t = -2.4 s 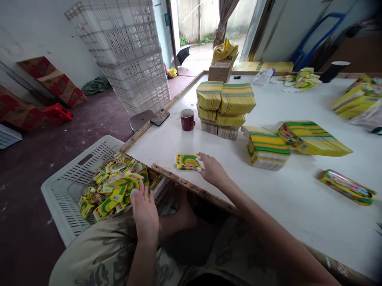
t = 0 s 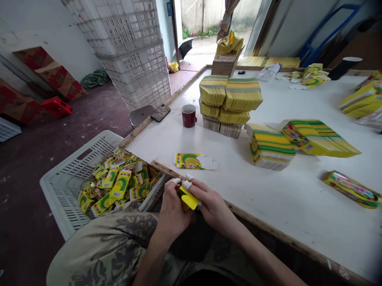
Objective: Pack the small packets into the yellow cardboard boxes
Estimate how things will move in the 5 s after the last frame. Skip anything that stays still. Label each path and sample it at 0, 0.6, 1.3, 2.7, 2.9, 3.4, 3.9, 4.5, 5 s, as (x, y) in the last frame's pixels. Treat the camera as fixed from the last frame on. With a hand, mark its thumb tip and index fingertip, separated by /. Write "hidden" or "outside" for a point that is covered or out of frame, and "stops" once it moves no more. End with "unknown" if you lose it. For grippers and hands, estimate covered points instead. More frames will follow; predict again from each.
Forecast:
yellow cardboard box: (193, 160) (193, 160) (189, 160) (191, 198) (195, 203) (185, 194) (185, 198) hidden hidden
left hand: (189, 202)/(179, 181) (189, 207)/(182, 189) (149, 184)/(148, 181) (199, 209)/(186, 184) (196, 211)/(190, 190) (183, 203)/(176, 186) (189, 208)/(179, 188) (154, 183)/(151, 181) (169, 188)/(168, 183)
right hand: (199, 198)/(183, 184) (197, 204)/(191, 199) (206, 167)/(196, 159) (195, 192)/(206, 162) (187, 195)/(189, 188) (196, 196)/(185, 176) (198, 205)/(189, 198) (204, 167)/(196, 159) (204, 168)/(198, 156)

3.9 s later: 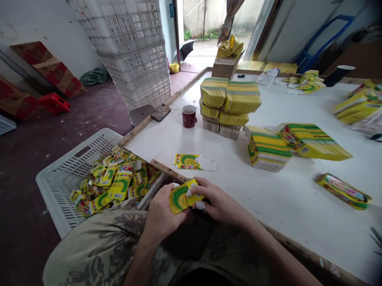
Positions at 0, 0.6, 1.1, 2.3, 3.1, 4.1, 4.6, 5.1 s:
yellow cardboard box: (192, 162) (187, 161) (188, 162) (185, 190) (186, 194) (183, 185) (129, 176) (117, 170)
left hand: (187, 206)/(178, 186) (154, 181)/(150, 179) (169, 186)/(167, 181) (193, 209)/(180, 176) (187, 201)/(177, 180) (182, 197)/(178, 176) (128, 188)/(128, 168) (112, 196)/(121, 188)
right hand: (196, 204)/(187, 197) (203, 167)/(195, 159) (203, 168)/(197, 156) (192, 202)/(181, 201) (196, 196)/(180, 180) (192, 178)/(188, 163) (182, 172)/(182, 160) (187, 175)/(188, 167)

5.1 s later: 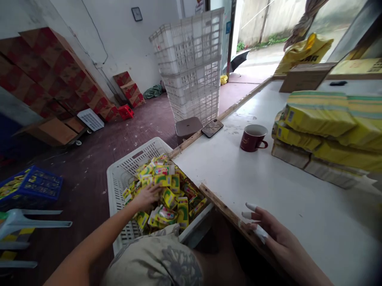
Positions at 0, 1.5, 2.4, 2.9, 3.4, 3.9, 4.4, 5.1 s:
left hand: (153, 207)/(161, 201) (215, 222)/(221, 212) unknown
right hand: (254, 226)/(248, 208) outside unknown

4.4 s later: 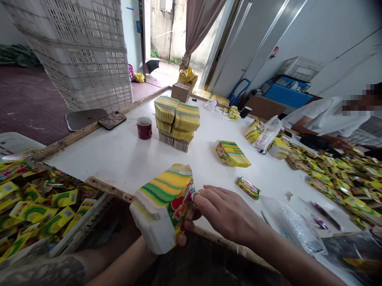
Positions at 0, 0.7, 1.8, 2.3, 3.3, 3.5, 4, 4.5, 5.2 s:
stack of flat yellow boxes: (164, 207) (166, 206) (171, 205) (175, 202) (174, 195) (176, 194) (176, 197) (173, 194) (185, 219)
thin rubber band: (191, 193) (193, 187) (197, 215) (204, 233) (190, 231) (189, 238) (183, 239) (186, 223) (207, 188)
left hand: (174, 190)/(191, 195) (175, 195)/(191, 191) (180, 201)/(186, 205) (160, 182)/(181, 189) (166, 183)/(179, 183) (168, 184)/(181, 187) (169, 185)/(180, 187) (167, 184)/(180, 184) (178, 210)/(193, 208)
right hand: (198, 208)/(195, 207) (207, 198)/(201, 198) (206, 236)/(205, 228) (213, 254)/(221, 248) (198, 246)/(197, 259) (199, 282)/(211, 282) outside (192, 245)/(190, 255) (222, 190)/(224, 198)

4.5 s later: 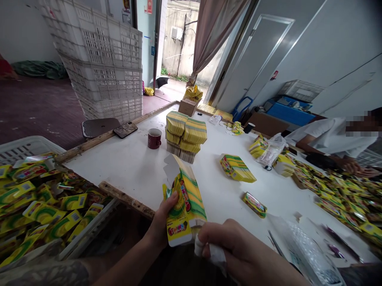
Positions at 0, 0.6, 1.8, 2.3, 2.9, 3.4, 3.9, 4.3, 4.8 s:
stack of flat yellow boxes: (184, 203) (197, 226) (202, 247) (174, 176) (169, 179) stops
thin rubber band: (196, 232) (215, 199) hidden hidden (274, 261) stops
left hand: (179, 193)/(190, 194) (190, 217)/(203, 217) (204, 262)/(208, 212) (175, 174)/(174, 176) (168, 178)/(169, 177) (151, 165)/(151, 155) (67, 194)/(66, 187) (122, 166)/(119, 168) (156, 166)/(156, 168)
right hand: (205, 251)/(203, 261) (231, 201)/(233, 209) (234, 201)/(230, 200) (288, 248)/(280, 249) (265, 224)/(257, 223) (250, 225)/(245, 220) (232, 216)/(227, 209) (205, 184)/(204, 174) (188, 171)/(186, 167)

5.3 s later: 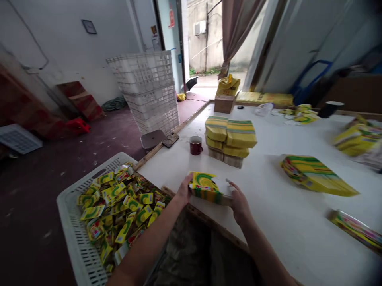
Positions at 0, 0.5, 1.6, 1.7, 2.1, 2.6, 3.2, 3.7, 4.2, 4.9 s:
white plastic basket of boxes: (110, 214) (110, 214) (110, 214) (110, 214) (118, 216) (115, 214) (113, 221) (109, 220) stops
yellow cardboard box: hidden hidden hidden hidden hidden hidden hidden (204, 183) (203, 183) (176, 212)
left hand: (193, 173)/(199, 175) (192, 174)/(196, 175) (193, 172)/(193, 175) (177, 173)/(176, 173) (143, 254)/(141, 254) (142, 259)/(140, 261) (139, 258)/(141, 248) (141, 256)/(141, 249) (140, 255)/(141, 245) unknown
right hand: (231, 186)/(226, 181) (229, 190)/(225, 185) (233, 188)/(227, 186) (234, 188)/(231, 185) (181, 218)/(175, 210) (159, 232)/(158, 227) (168, 236)/(163, 227) (223, 191)/(217, 181) (218, 196)/(213, 182) (194, 231)/(192, 206)

